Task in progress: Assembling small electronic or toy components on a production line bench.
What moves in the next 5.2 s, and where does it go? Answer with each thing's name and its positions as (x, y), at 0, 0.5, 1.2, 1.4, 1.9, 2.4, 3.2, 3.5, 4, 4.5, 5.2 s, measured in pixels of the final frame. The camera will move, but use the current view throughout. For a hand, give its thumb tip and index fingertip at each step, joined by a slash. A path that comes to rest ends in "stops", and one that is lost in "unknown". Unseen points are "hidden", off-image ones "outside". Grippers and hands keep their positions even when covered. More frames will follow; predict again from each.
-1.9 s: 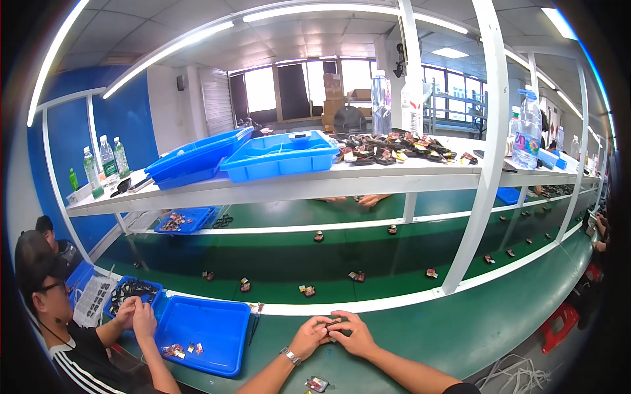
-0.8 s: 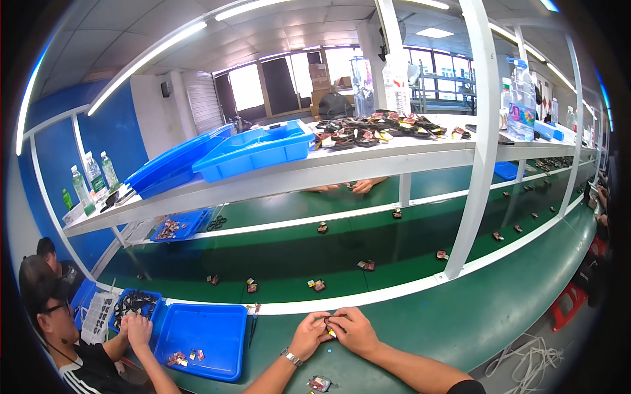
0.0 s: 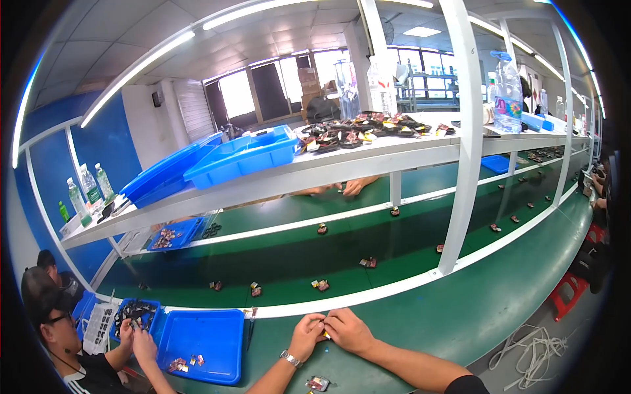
small black electronic module with battery: (324, 330) (332, 313) (387, 252) (418, 259) stops
small black electronic module with battery: (369, 263) (369, 263) (369, 263) (348, 305) (320, 322) (322, 326) (324, 325) hidden hidden hidden (326, 319)
left hand: (322, 324)/(324, 318) (318, 319)/(319, 311) (320, 322)/(323, 316) (314, 318)/(322, 317) (316, 320)/(321, 310) (321, 326)/(326, 316) (315, 326)/(318, 318) (312, 321)/(317, 314) (310, 319)/(312, 311) (317, 326)/(322, 315) (317, 328)/(319, 320)
right hand: (328, 327)/(328, 322) (340, 306)/(339, 301) (381, 268)/(383, 251) (355, 309)/(345, 288) (333, 325)/(323, 316) (330, 331)/(328, 326) (324, 333)/(320, 329) (318, 330)/(318, 326) (317, 328)/(314, 325) (315, 328)/(313, 325) (327, 331)/(325, 326)

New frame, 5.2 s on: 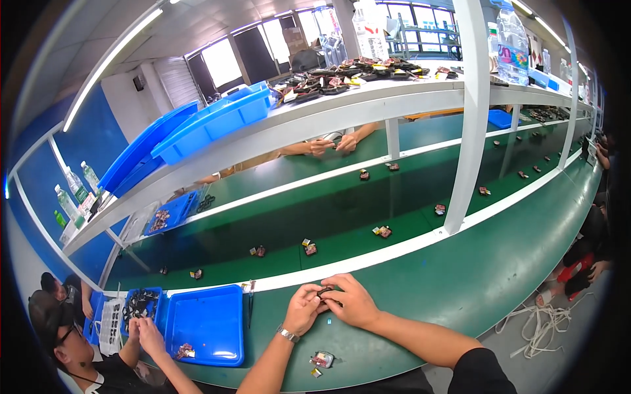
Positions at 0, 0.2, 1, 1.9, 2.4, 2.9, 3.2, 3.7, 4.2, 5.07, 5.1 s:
small black electronic module with battery: (324, 293) (325, 292) (324, 290) (320, 297) (327, 302) (352, 259) (377, 234) (391, 231) (422, 226) stops
small black electronic module with battery: (383, 231) (383, 231) (383, 231) (383, 231) (383, 231) (383, 231) (383, 231) (389, 241) (318, 309) stops
right hand: (329, 301)/(326, 296) (330, 302)/(325, 296) (329, 300)/(322, 295) (329, 300)/(326, 293) (330, 295)/(331, 289) (353, 249)/(355, 244) (382, 226)/(388, 219) (390, 245)/(394, 222) (337, 300)/(324, 283) (335, 301)/(332, 296) (335, 302)/(331, 297)

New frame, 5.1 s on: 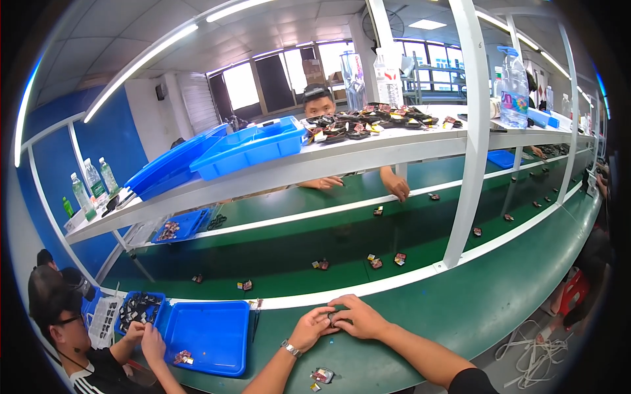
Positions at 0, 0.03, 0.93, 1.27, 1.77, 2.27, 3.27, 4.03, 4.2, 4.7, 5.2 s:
small black electronic module with battery: (332, 318) (333, 318) (339, 317) (338, 315) (343, 311) (344, 312) (345, 317) (375, 275) stops
small black electronic module with battery: (375, 262) (375, 262) (375, 262) (375, 262) (375, 262) (375, 262) (375, 262) (375, 262) (423, 248) (367, 302) (309, 344)
small black electronic module with battery: (320, 264) (320, 264) (320, 264) (320, 264) (320, 264) (320, 264) (320, 264) (320, 264) (320, 264) (320, 264) (374, 255)
right hand: (338, 322)/(336, 318) (338, 323)/(335, 319) (335, 323)/(332, 318) (335, 322)/(330, 316) (334, 321)/(330, 316) (336, 320)/(332, 315) (333, 319)/(333, 312) (382, 260)/(386, 258) (408, 258)/(420, 250) (365, 297)/(371, 285) (378, 252)/(388, 249)

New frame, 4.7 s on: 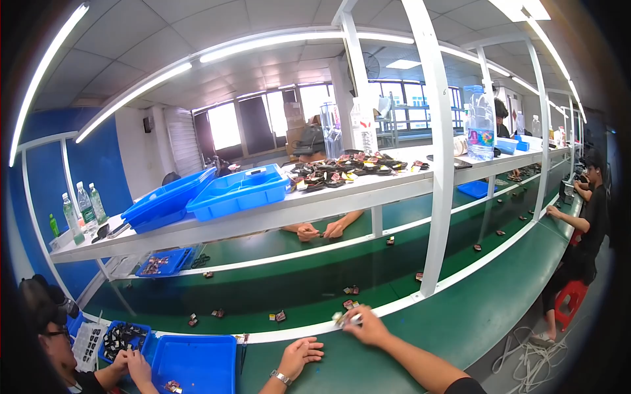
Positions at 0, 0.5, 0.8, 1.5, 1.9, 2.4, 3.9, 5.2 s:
small black electronic module with battery: (346, 319) (298, 360) (293, 355) (304, 341) (309, 335) (325, 338) (331, 325) hidden
small black electronic module with battery: (351, 291) (355, 289) (365, 285) (339, 375) stops
left hand: (308, 344)/(315, 341) (310, 346)/(320, 341) (315, 344)/(323, 338) (309, 346)/(311, 338) (313, 351)/(315, 338) (316, 352)/(319, 341) (309, 349)/(314, 341) (301, 348)/(302, 340)
right hand: (348, 329)/(353, 318) (359, 287)/(368, 285) (367, 283)/(371, 280) (325, 351)/(317, 345) (320, 350)/(319, 346) (323, 355)/(323, 352) (318, 353)/(317, 347) (306, 356)/(303, 352)

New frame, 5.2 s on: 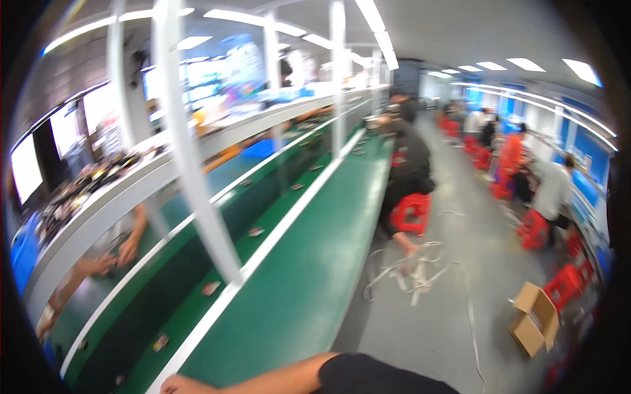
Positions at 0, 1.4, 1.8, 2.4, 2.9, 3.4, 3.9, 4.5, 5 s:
left hand: outside/(167, 392) outside/(172, 389) outside/(172, 388) outside/(178, 389) outside/(177, 386) outside/(178, 387) outside/(178, 387) (181, 392)/(176, 384) (183, 393)/(182, 389)
right hand: outside outside/(177, 393) outside/(177, 393) outside/(177, 390) outside/(177, 391) outside/(183, 393) outside/(182, 392) (180, 388)/(176, 383) (184, 393)/(180, 390)

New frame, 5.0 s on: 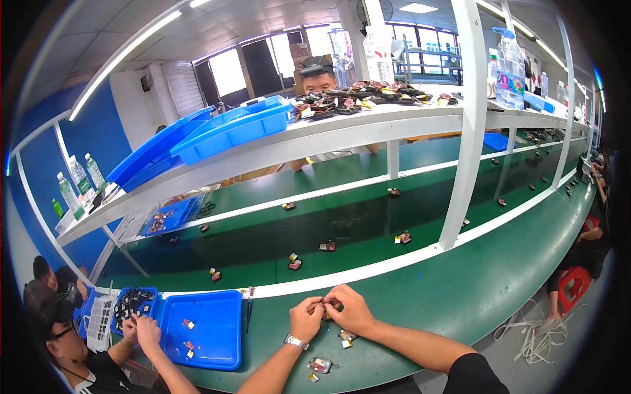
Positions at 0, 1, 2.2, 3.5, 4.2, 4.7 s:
small black electronic module with battery: (324, 306) (386, 235) stops
small black electronic module with battery: (402, 238) (412, 235) (319, 299) (325, 297) (323, 296) (326, 291)
left hand: (321, 303)/(323, 299) outside (323, 300)/(329, 289) (324, 303)/(328, 293) (320, 301)/(322, 293) (319, 302)/(322, 293)
right hand: (329, 304)/(330, 300) (408, 242)/(417, 231) (339, 301)/(329, 293) (331, 306)/(330, 302) (328, 308)/(324, 301) (329, 307)/(325, 300)

